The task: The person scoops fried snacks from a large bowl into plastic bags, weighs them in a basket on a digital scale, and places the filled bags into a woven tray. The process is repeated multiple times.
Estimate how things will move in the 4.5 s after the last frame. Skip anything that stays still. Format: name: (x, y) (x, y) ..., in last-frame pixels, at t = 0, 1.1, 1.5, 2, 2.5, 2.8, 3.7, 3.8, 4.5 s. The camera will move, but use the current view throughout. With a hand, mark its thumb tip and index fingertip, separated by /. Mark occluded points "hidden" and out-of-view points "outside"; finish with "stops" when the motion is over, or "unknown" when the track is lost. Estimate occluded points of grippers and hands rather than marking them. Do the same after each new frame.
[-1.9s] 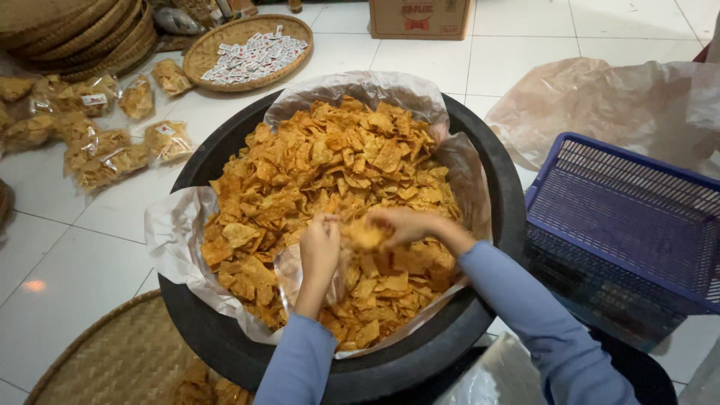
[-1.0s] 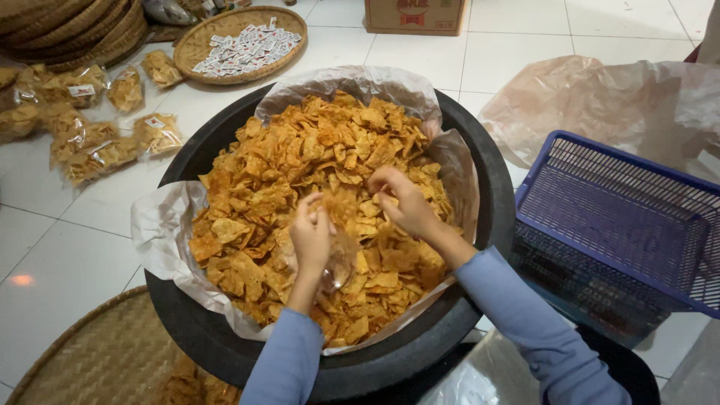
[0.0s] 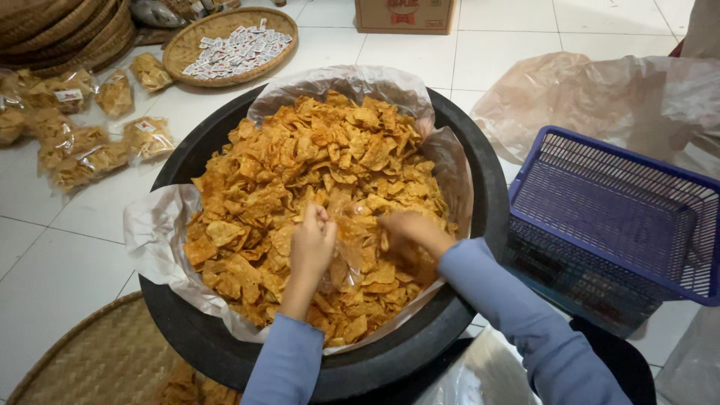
clear plastic bag of chips: (343, 250) (353, 248) (325, 240) (308, 243) (316, 244) (323, 235) (324, 236) (330, 235) (337, 231)
left hand: (328, 220)/(324, 217) (340, 215)/(334, 220) (302, 203)/(295, 215) (275, 202)/(270, 200) (289, 229)/(286, 194) (278, 211)/(284, 205) (321, 217)/(312, 209) (326, 216)/(319, 209) (331, 219)/(325, 215)
right hand: (393, 249)/(385, 225) (381, 203)/(370, 193) (368, 253)/(368, 233) (376, 318)/(356, 273) (388, 313)/(362, 287) (389, 316)/(365, 287) (381, 249)/(366, 226) (376, 202)/(373, 177) (361, 167)/(363, 159)

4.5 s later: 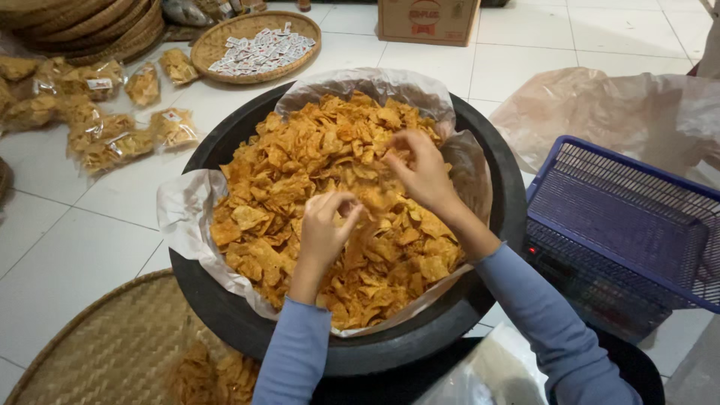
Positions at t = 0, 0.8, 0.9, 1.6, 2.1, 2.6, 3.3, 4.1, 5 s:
clear plastic bag of chips: (366, 219) (361, 222) (359, 222) (347, 211) (355, 220) (348, 214) (355, 214) (330, 218) (337, 214)
handful of fried chips: hidden hidden hidden hidden hidden (401, 199) (354, 148) hidden hidden
left hand: (361, 208)/(354, 203) (350, 201)/(349, 197) (347, 199)/(343, 196) (324, 185)/(323, 184) (339, 194)/(338, 192) (330, 190)/(328, 189) (343, 196)/(340, 195) (308, 182)/(306, 183) (312, 186)/(310, 187)
right hand: (391, 160)/(392, 153) (402, 323)/(356, 289) (399, 324)/(356, 292) (412, 306)/(372, 287) (406, 287)/(377, 276) (399, 205)/(393, 188) (357, 166)/(358, 147) (354, 280)/(353, 241) (371, 272)/(353, 246)

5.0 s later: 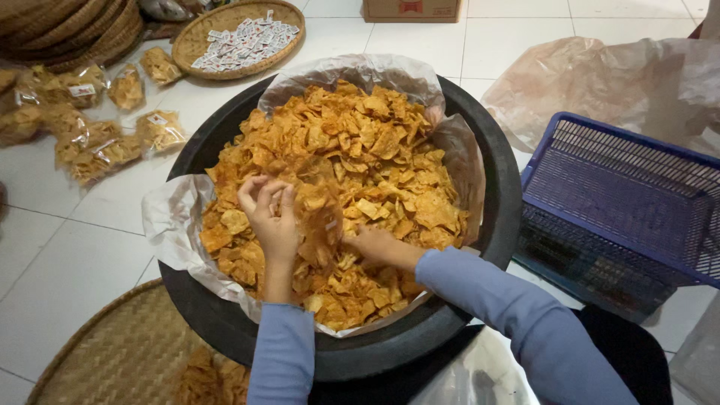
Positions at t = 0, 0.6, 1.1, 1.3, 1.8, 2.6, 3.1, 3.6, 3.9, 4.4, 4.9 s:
clear plastic bag of chips: (318, 214) (320, 214) (328, 217) (327, 220) (314, 219) (322, 227) (331, 228) (333, 228) (327, 225) (319, 222) (334, 223)
handful of fried chips: hidden hidden hidden hidden hidden (353, 178) (311, 172) (323, 186) hidden hidden hidden
left hand: (290, 186)/(288, 188) (294, 186)/(291, 187) (318, 200)/(315, 195) (318, 202)/(313, 196) (291, 190)/(288, 189) (303, 197)/(298, 195) (321, 210)/(317, 205) (327, 211)/(323, 206) (311, 200)/(312, 197) (289, 189)/(291, 191) (312, 199)/(315, 192)
right hand: (363, 267)/(344, 242) (377, 208)/(369, 197) (343, 158)/(338, 132) (331, 179)/(318, 153) (352, 270)/(346, 248) (361, 189)/(360, 186) (325, 186)/(320, 170) (334, 197)/(331, 194) (361, 172)/(342, 164) (384, 243)/(386, 236) (373, 192)/(373, 177)

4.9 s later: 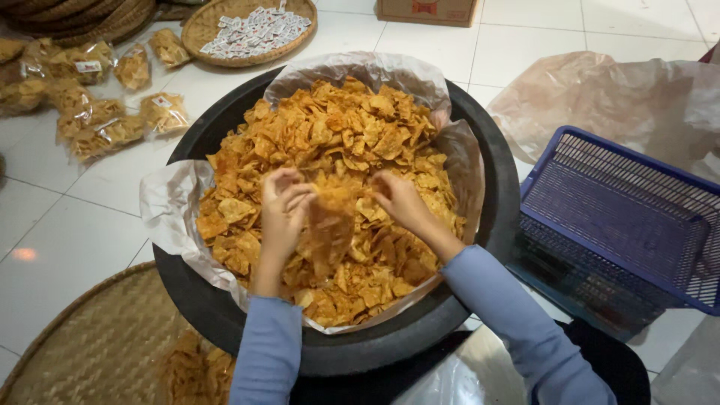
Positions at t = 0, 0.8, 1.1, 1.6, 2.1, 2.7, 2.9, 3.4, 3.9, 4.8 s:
clear plastic bag of chips: (332, 222) (341, 231) (328, 235) (359, 205) (628, 176) (591, 229) (586, 225) (584, 211) stops
left hand: (310, 197)/(314, 190) (336, 216)/(335, 210) (314, 206)/(314, 195) (354, 173)/(350, 168) (684, 110)/(687, 102) (596, 222)/(609, 216) (568, 231)/(592, 222) (532, 264)/(545, 257) (379, 217)/(370, 213) (350, 238)/(346, 232)
right hand: (372, 192)/(373, 177) (363, 220)/(358, 213) (454, 221)/(450, 202) (551, 287)/(555, 273) (545, 283)/(562, 261) (543, 280)/(561, 264) (540, 281)/(558, 266) (545, 283)/(546, 270) (538, 287)/(536, 279) (406, 254)/(394, 236)

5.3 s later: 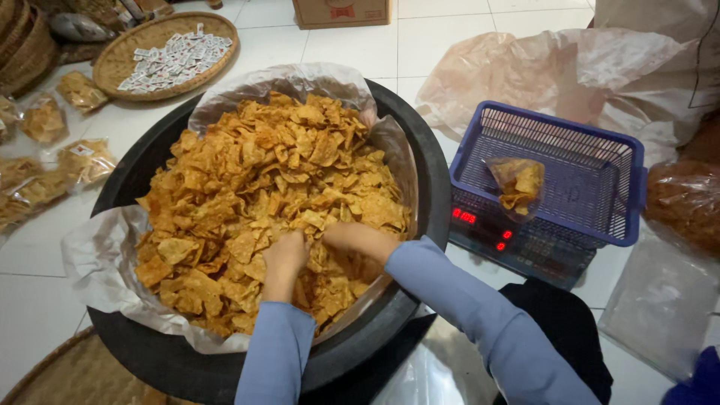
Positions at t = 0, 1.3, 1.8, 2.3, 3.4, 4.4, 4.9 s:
clear plastic bag of chips: (516, 186) (516, 186) (516, 186) (516, 186) (525, 178) (513, 147) (398, 126)
left hand: (308, 242)/(302, 238) (323, 250)/(315, 246) (323, 249)/(317, 244) (314, 251)/(316, 240) (515, 183)/(489, 191) (508, 111)/(509, 128) (312, 131)/(324, 159)
right hand: (339, 255)/(338, 250) (523, 196)/(532, 186) (381, 240)/(376, 222) (434, 240)/(428, 230) (495, 265)/(492, 256) stops

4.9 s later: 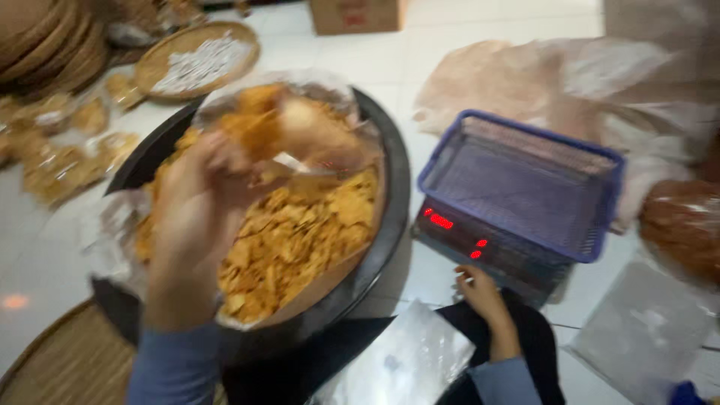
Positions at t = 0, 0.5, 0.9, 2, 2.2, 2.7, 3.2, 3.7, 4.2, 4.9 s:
clear plastic bag of chips: (295, 135) outside (139, 379) hidden hidden hidden hidden hidden hidden hidden
empty clear plastic bag: hidden hidden hidden hidden hidden (410, 335) (443, 284) (441, 299) stops
left hand: (208, 136)/(219, 161) outside (106, 404)/outside (422, 327)/(423, 305) (420, 307)/(426, 298) (406, 299)/(410, 292) (430, 340)/(426, 340) (504, 364)/(489, 358) (503, 369)/(486, 364) (501, 367)/(486, 366)
right hand: (459, 278)/(459, 270) (447, 289)/(446, 280) (443, 289)/(443, 279) (444, 281)/(444, 272) (447, 278)/(447, 271) (454, 271)/(454, 265) (480, 261)/(482, 253) (484, 263)/(488, 256) (481, 265)/(484, 257) (478, 266)/(481, 258)

